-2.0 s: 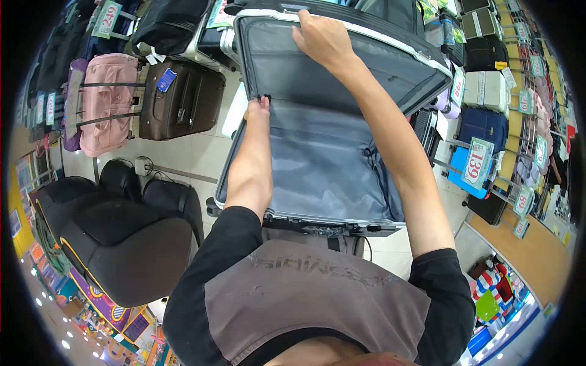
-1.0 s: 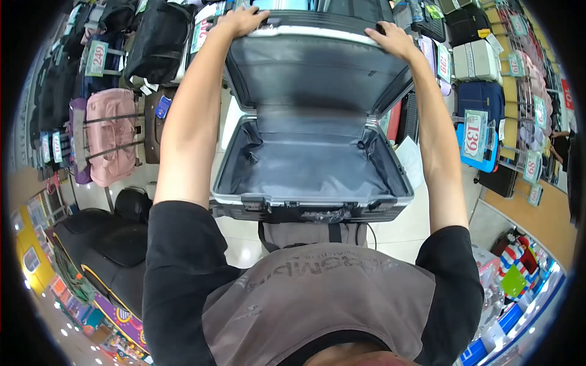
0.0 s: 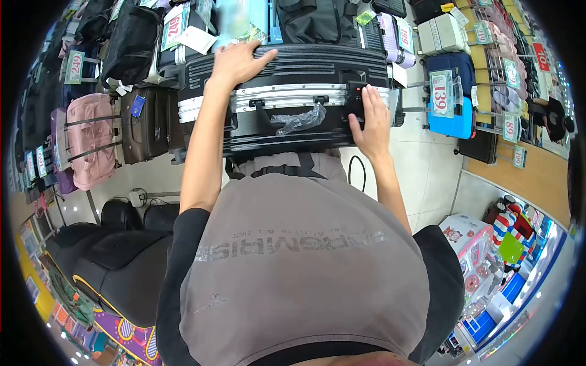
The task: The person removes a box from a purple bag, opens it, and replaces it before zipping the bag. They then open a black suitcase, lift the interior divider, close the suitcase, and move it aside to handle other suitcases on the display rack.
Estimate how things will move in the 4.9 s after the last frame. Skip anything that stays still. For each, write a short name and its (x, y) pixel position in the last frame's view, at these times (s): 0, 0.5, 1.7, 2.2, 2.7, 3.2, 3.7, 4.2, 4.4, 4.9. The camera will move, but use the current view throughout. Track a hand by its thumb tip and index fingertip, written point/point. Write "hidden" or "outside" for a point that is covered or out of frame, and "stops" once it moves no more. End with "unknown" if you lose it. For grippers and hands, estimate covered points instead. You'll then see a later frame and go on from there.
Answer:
black hard-shell suitcase with silver frame: (286, 99) (285, 101) (274, 104) (289, 103) (287, 102) (241, 139) (130, 175) (117, 167) (111, 169) (105, 165)
left hand: (275, 54)/(256, 44) (289, 61)/(268, 44) (212, 59)/(205, 65) (187, 70)/(166, 68) (188, 70)/(173, 76) (136, 134)/(140, 149) (119, 194)/(128, 195) (130, 198)/(138, 192) (129, 198)/(137, 191) (118, 204)/(125, 191)
right hand: (352, 115)/(367, 89) (336, 113)/(357, 88) (214, 137)/(213, 102) (409, 117)/(405, 125) (371, 113)/(364, 110) (366, 112)/(357, 109) (124, 109)/(133, 99) (69, 152)/(75, 146) (66, 161)/(70, 164) (91, 145)/(94, 154)

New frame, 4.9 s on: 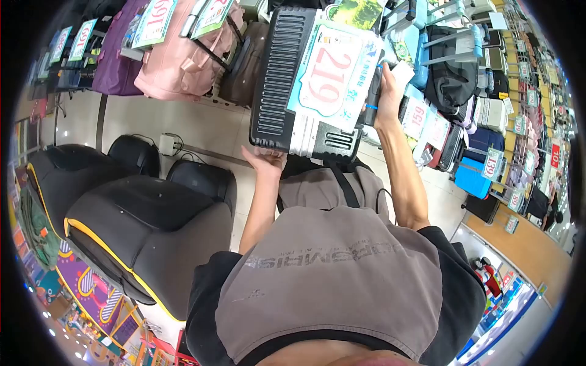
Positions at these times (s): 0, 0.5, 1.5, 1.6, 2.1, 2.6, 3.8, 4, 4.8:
black hard-shell suitcase with silver frame: (313, 87) (341, 89) (317, 86) (318, 86) (324, 83) (342, 85) (363, 80) (363, 80) (355, 83)
mint green suitcase: (369, 100) (369, 100) (369, 100) (369, 100) (369, 100) (369, 100) (359, 101) (359, 101) (387, 100)
left hand: (243, 142)/(265, 132) (278, 114)/(294, 108) (301, 97)/(290, 104) (309, 98)/(295, 103) (321, 109)/(313, 108) (389, 89)/(382, 65) (390, 91)/(396, 69) (389, 92)/(396, 69) (383, 95)/(390, 70)
right hand: (386, 65)/(361, 71) (412, 86)/(393, 78) (358, 79)/(345, 80) (353, 86)/(347, 87) (360, 84)/(358, 85) (380, 82)/(371, 83) (395, 110)/(393, 110) (393, 109)/(391, 110) (437, 110)/(431, 109)

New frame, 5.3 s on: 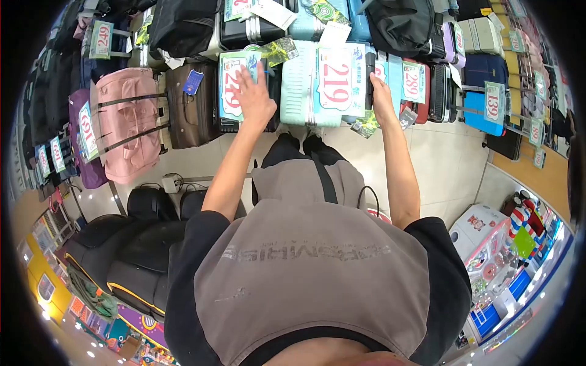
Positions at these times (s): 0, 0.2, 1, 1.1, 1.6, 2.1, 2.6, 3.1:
black hard-shell suitcase with silver frame: (249, 93) (247, 94) (266, 85) stops
left hand: (267, 97)/(259, 63) (266, 93)/(275, 60) (403, 130)/(407, 120) (393, 107)/(392, 97) (347, 84)/(344, 84) (369, 78)/(368, 80) (372, 82)/(370, 84) (361, 142)/(354, 139)
right hand: (371, 74)/(364, 76) (378, 72)/(363, 74) (405, 101)/(404, 101) (400, 101)/(404, 97) (389, 108)/(394, 96) (389, 113)/(393, 97) (391, 115)/(394, 100) (443, 158)/(445, 154)

